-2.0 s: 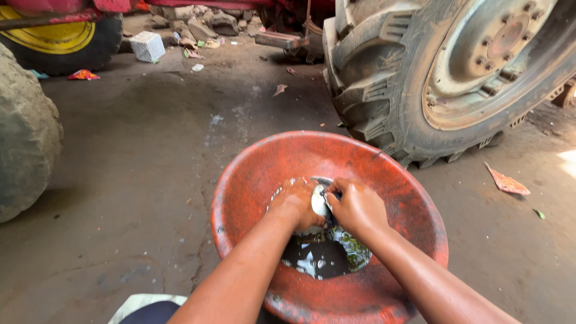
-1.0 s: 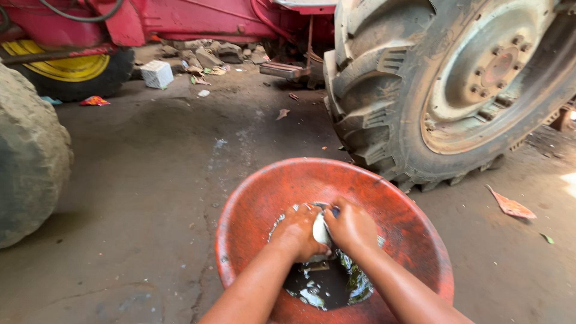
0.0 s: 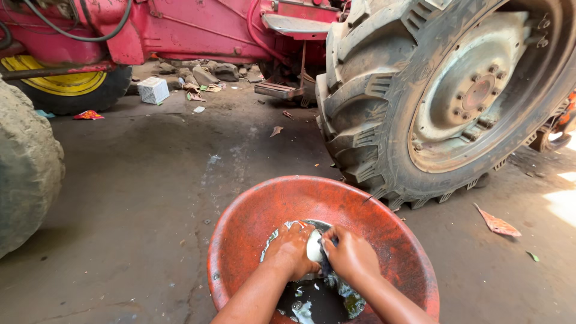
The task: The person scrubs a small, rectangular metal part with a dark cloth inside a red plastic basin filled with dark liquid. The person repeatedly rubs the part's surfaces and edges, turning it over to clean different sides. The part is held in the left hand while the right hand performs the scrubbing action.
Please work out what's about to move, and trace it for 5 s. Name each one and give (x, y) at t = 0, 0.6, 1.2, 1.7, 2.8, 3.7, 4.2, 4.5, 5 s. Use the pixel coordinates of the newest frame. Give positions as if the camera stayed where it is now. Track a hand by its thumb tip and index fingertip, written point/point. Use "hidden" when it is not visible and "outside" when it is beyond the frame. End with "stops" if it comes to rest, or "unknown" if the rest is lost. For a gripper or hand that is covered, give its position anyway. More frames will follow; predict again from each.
rectangular metal part: (313, 250) (313, 253) (314, 252) (313, 254) (308, 255) (309, 254) (308, 254) (306, 255) (301, 256)
dark cloth: (328, 252) (341, 265) (340, 283) (324, 242) (323, 236) (322, 235) (321, 235) (319, 234) (304, 239)
left hand: (320, 274)/(309, 224) (319, 273)/(308, 224) (320, 273)/(307, 225) (322, 273)/(305, 218) (298, 232)/(295, 229) (298, 233)/(295, 228) (298, 232)/(295, 228) (296, 231)/(296, 230) (296, 234)/(297, 232)
right hand: (324, 241)/(329, 240) (341, 266)/(346, 262) (342, 295)/(335, 286) (329, 241)/(324, 231) (325, 238)/(324, 230) (325, 236)/(326, 228) (325, 236)/(326, 229) (321, 235)/(321, 227) (307, 256)/(306, 245)

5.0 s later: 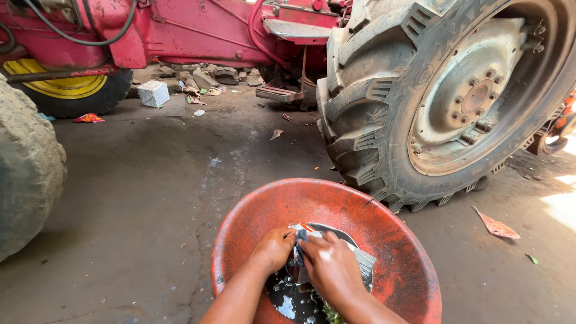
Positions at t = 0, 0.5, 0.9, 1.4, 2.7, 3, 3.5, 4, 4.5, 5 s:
rectangular metal part: (299, 257) (305, 254) (311, 249) (315, 253) (306, 255) stops
dark cloth: (302, 239) (319, 254) (322, 223) (338, 279) (322, 257) (323, 274) (331, 265) (321, 256) (335, 274) (315, 234)
left hand: (294, 235)/(295, 234) (294, 234)/(292, 238) (333, 271)/(319, 274) (317, 276)/(311, 229) (317, 281)/(301, 231) (313, 281)/(300, 230) (314, 281)/(298, 229) (313, 278)/(302, 233) (315, 278)/(303, 229) (315, 281)/(300, 235)
right hand: (305, 256)/(304, 245) (318, 256)/(323, 250) (324, 217)/(320, 216) (338, 291)/(339, 267) (321, 251)/(323, 249) (324, 269)/(323, 271) (337, 268)/(335, 256) (317, 270)/(320, 255) (333, 286)/(336, 269) (314, 246)/(318, 237)

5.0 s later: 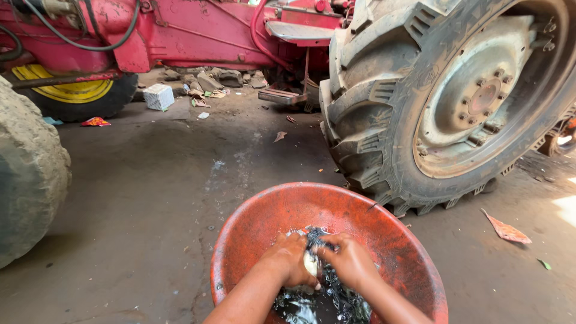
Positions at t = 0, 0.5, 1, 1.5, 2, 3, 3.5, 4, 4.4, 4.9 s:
rectangular metal part: (309, 265) (309, 267) (309, 262) (308, 259) (308, 261) (301, 278) (302, 261) stops
dark cloth: (318, 240) (315, 241) (330, 260) (329, 290) (334, 287) (302, 261) (314, 240) (306, 244) (306, 242) (300, 246)
left hand: (318, 290)/(302, 241) (318, 290)/(302, 232) (320, 283)/(303, 232) (327, 278)/(304, 233) (325, 281)/(303, 232) (306, 286)/(302, 233) (297, 287)/(292, 232) stops
right hand: (317, 253)/(321, 243) (316, 247)/(323, 242) (334, 264)/(339, 259) (332, 307)/(329, 284) (339, 292)/(331, 283) (308, 260)/(306, 246) (316, 239)/(329, 240) (312, 245)/(307, 233) (311, 249)/(310, 243) (305, 253)/(306, 247)

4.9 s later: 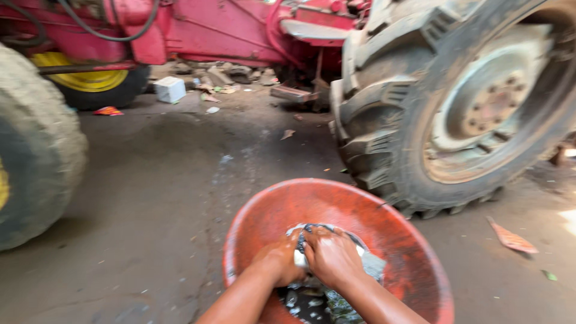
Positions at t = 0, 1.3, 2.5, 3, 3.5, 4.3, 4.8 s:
rectangular metal part: (301, 258) (309, 255) (315, 256) stops
dark cloth: (303, 241) (332, 273) (335, 256) (332, 265) (342, 271) (326, 250) (326, 250)
left hand: (302, 280)/(296, 227) (318, 281)/(301, 227) (323, 286)/(307, 233) stops
right hand: (308, 248)/(309, 242) (328, 283)/(336, 279) (337, 246)/(338, 241) (331, 246)/(330, 251) (347, 276)/(342, 266) (322, 237)/(319, 242) (320, 233)/(323, 242)

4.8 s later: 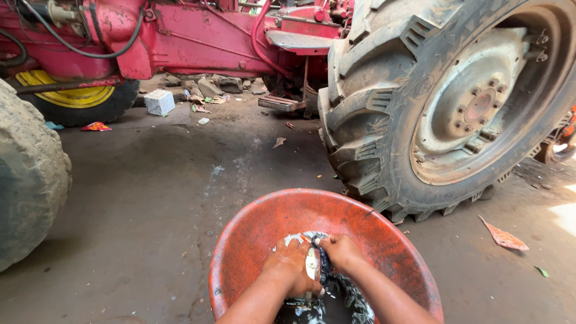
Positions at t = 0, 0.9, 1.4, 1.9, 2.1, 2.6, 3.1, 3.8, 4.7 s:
dark cloth: (324, 259) (329, 290) (316, 266) (325, 276) (329, 275) (336, 286) (327, 269) stops
right hand: (317, 242)/(321, 251) (344, 307)/(328, 291) (315, 263)/(321, 254) (321, 273)/(324, 279) (328, 280)/(326, 276) (347, 302)/(336, 283) (327, 264)/(324, 263) (325, 257)/(321, 258) (330, 258)/(330, 257)

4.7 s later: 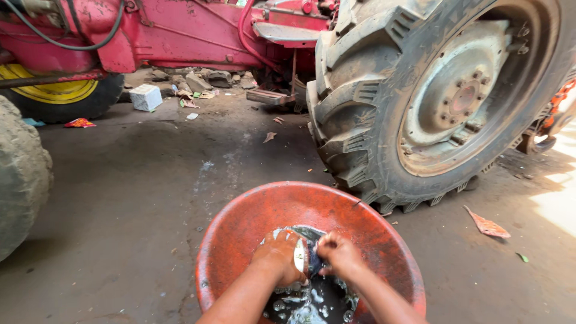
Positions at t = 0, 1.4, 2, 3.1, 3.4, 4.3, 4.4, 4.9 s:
rectangular metal part: (300, 259) (287, 259) (281, 262) (296, 262) (300, 265) (290, 260) (292, 261) (285, 264)
dark cloth: (315, 259) (289, 242) (290, 249) (329, 270) (334, 280) (301, 240) (298, 229) (279, 240)
left hand: (307, 285)/(298, 235) (298, 278)/(291, 248) (279, 280)/(273, 236) (292, 285)/(301, 234) (303, 280)/(293, 223) (304, 275)/(274, 230) (303, 271)/(272, 227) (295, 274)/(269, 225)
right hand: (319, 250)/(319, 248) (293, 254)/(293, 236) (290, 261)/(291, 242) (334, 266)/(332, 260) (334, 298)/(330, 278) (291, 238)/(299, 231) (292, 228)/(296, 220) (286, 247)/(282, 243)

